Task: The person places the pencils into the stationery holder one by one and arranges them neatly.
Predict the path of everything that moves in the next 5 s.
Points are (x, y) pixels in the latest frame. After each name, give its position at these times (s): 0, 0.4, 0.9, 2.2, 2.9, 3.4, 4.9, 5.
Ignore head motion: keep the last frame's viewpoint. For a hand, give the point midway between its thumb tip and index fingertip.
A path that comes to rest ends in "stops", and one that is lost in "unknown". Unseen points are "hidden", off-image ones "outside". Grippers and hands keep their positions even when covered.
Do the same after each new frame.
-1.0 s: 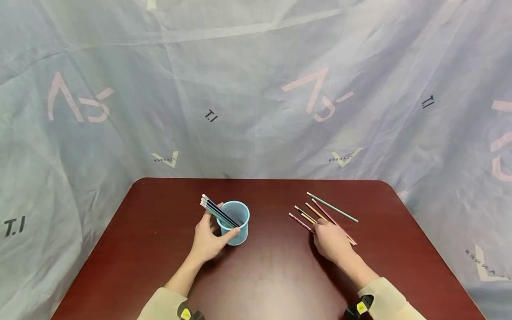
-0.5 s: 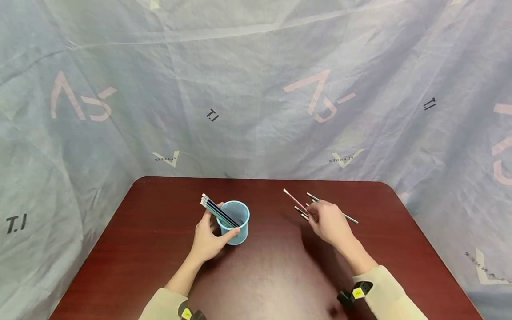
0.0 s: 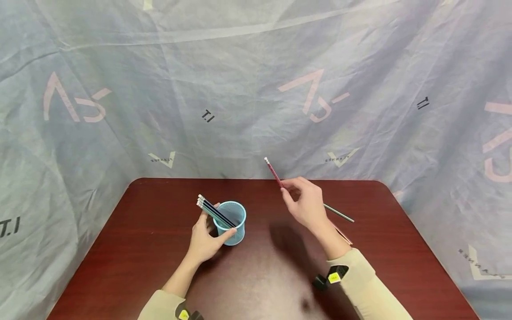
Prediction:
red pencil with white eraser: (280, 183) (262, 174) (239, 175) (219, 206) (218, 208) stops
right hand: (283, 187) (265, 178) (241, 180) (225, 209) (227, 212) (239, 199) (320, 206) (320, 209)

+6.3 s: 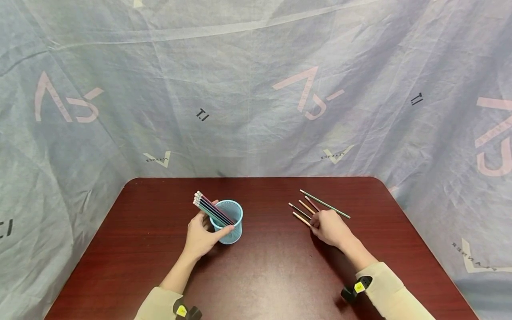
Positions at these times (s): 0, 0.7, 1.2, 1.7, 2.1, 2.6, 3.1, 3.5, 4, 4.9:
yellow pencil with white eraser: (311, 227) (304, 199) (284, 181) (259, 175) (243, 179) (232, 191) (227, 198) (220, 202) (218, 204) (217, 205)
right hand: (314, 225) (303, 196) (283, 176) (261, 171) (245, 177) (234, 188) (227, 195) (222, 201) stops

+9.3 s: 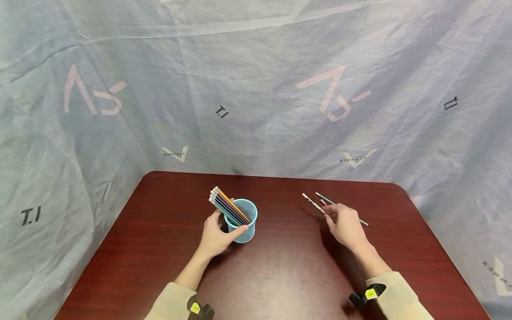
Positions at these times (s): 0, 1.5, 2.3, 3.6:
black pencil with white eraser: (324, 212) (260, 177) (236, 198) (230, 209)
right hand: (328, 212) (262, 178) (239, 198) (236, 212)

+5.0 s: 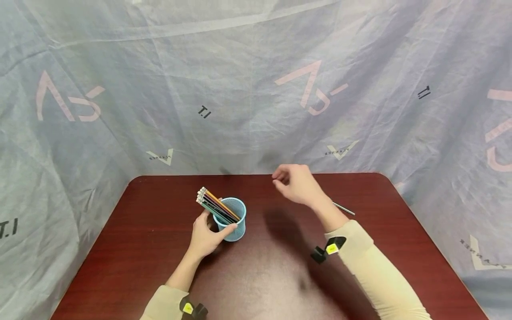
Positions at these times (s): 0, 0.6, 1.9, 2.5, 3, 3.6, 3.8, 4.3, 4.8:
red pencil with white eraser: hidden (331, 215) (329, 213) (329, 204) (313, 185) (289, 179) (278, 181) (257, 177) (233, 187)
right hand: (276, 180) (311, 187) (333, 213) (333, 206) (316, 186) (292, 181) (283, 183) (259, 180) (236, 189)

